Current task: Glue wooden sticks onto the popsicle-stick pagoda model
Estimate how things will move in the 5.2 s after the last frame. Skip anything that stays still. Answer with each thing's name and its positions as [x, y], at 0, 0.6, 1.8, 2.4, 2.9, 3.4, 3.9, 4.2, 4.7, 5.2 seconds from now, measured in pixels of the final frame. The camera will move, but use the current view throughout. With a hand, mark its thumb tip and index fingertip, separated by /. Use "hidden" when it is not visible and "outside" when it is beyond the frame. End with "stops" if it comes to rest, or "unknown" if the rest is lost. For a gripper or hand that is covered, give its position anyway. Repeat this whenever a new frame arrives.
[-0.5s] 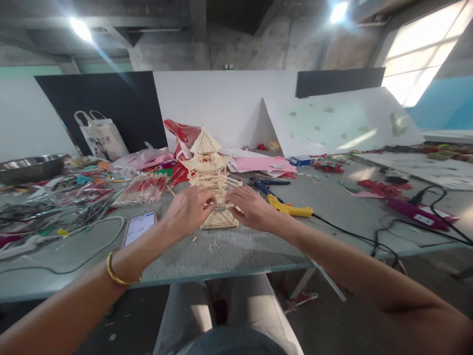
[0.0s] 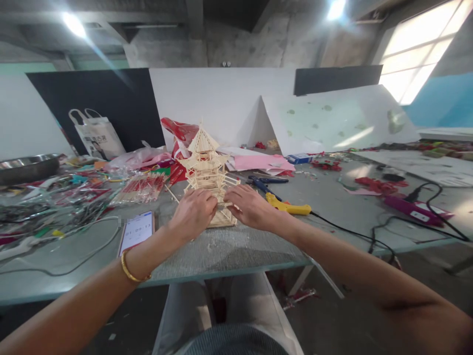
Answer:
left hand: [215, 205]/[211, 209] [214, 204]/[212, 207] [210, 203]/[210, 200] [218, 206]/[217, 200] [214, 205]/[214, 205] stops

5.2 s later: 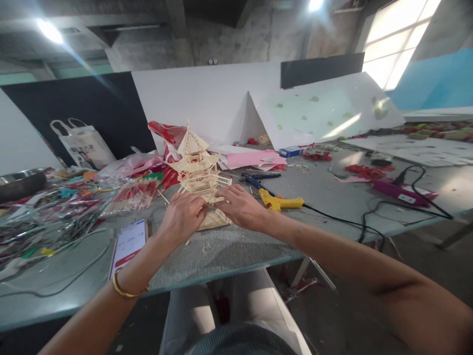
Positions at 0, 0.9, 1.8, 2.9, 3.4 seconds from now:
right hand: [220, 209]/[216, 208] [221, 209]/[216, 207] [221, 209]/[216, 207] [221, 208]/[216, 206] [229, 204]/[223, 203]

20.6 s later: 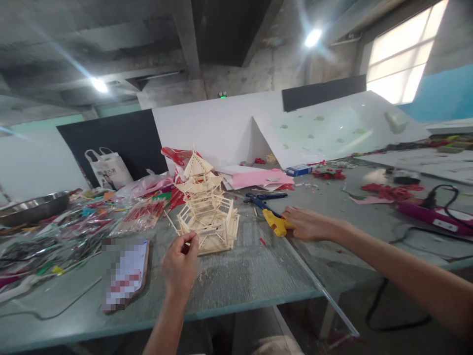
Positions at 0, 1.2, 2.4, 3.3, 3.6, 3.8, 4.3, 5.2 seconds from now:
yellow hot glue gun: [277, 224] [248, 238] [245, 255] [245, 254] [247, 256] [248, 258] [269, 229] [272, 240]
left hand: [195, 237]/[194, 236] [190, 238]/[190, 240] [201, 242]/[203, 243] [201, 242]/[202, 243] [200, 242]/[201, 243] [199, 242]/[200, 243] [201, 239]/[200, 239] [198, 238]/[199, 237]
right hand: [294, 223]/[286, 224] [244, 257]/[259, 249] [240, 279]/[257, 262] [237, 278]/[257, 265] [239, 278]/[257, 266] [238, 282]/[257, 269] [275, 233]/[274, 229] [227, 225]/[224, 218]

